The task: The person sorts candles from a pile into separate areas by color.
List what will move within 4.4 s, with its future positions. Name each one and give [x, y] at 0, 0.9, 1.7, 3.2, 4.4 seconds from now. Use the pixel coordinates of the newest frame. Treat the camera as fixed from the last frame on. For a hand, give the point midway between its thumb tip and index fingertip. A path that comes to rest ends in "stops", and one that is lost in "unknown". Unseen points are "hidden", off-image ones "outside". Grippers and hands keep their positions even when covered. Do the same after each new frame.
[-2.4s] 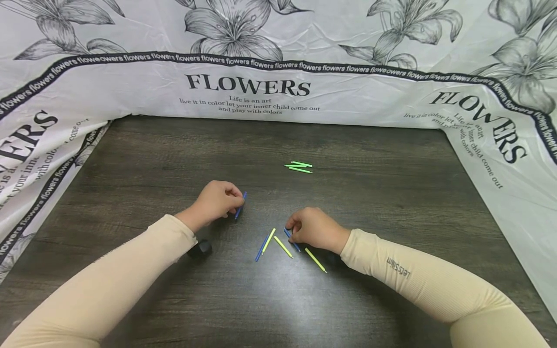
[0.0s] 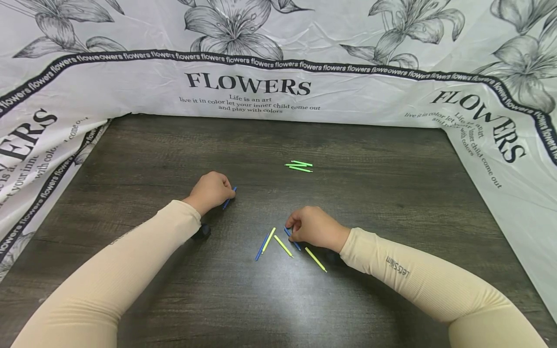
left hand: [226, 197] [225, 196] [225, 190] [254, 236] [256, 245]

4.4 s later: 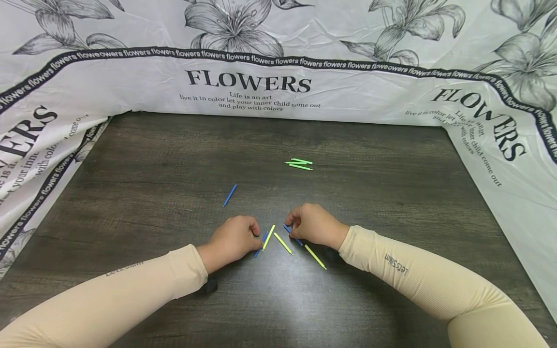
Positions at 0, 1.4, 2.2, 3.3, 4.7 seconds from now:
blue candle: [293, 236] [289, 222] [269, 194] [244, 189] [238, 192]
right hand: [286, 233] [284, 221] [263, 194] [241, 190] [235, 193]

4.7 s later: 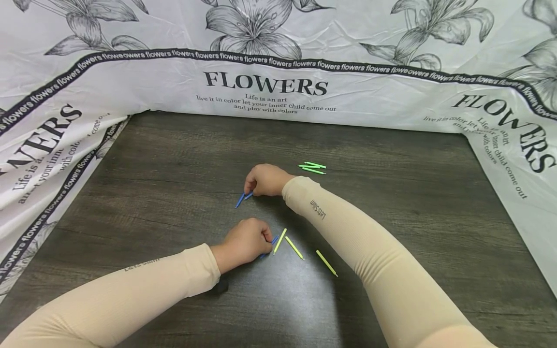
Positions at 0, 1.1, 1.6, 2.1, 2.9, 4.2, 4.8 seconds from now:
right hand: [247, 194] [248, 183] [256, 178] [268, 182] [298, 212] [319, 253] [320, 258]

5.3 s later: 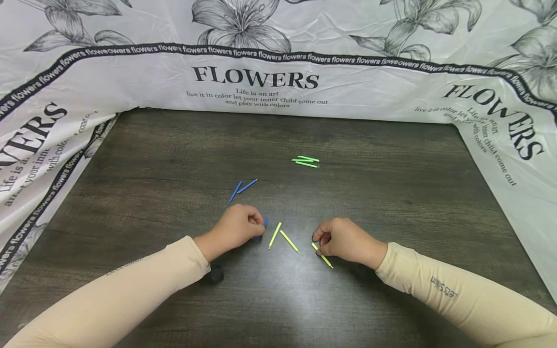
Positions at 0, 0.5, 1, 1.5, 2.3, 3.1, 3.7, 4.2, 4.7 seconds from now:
blue candle: [265, 229] [249, 204] [230, 188] [227, 189] [229, 190] stops
left hand: [258, 231] [245, 204] [226, 188] [223, 190] [226, 191] [226, 193] [226, 193] [225, 187] [238, 193]

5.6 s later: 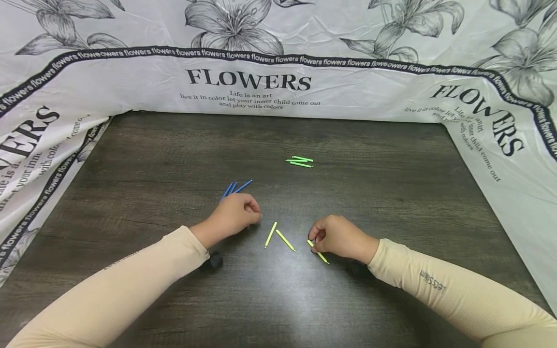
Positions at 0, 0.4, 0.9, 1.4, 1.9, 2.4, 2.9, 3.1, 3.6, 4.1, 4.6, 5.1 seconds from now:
yellow candle: [318, 251] [318, 252] [319, 251] [319, 250] [320, 250] [320, 250] [323, 242] [329, 232] [343, 212] [355, 206] stops
left hand: [257, 217] [263, 225] [269, 234] stops
right hand: [310, 250] [310, 250] [310, 249] [310, 249] [312, 248] [312, 248] [316, 239] [322, 228] [337, 208] [350, 201] stops

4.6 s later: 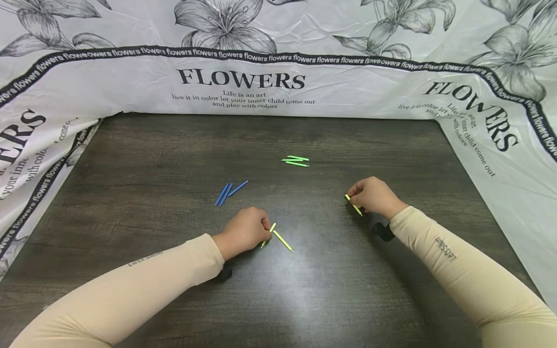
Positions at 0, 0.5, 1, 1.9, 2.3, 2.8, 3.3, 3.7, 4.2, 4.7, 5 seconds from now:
right hand: [348, 200] [348, 200] [347, 201] [348, 200] [344, 194] [325, 203] [302, 222] [289, 235] [284, 241] [280, 242] [278, 243]

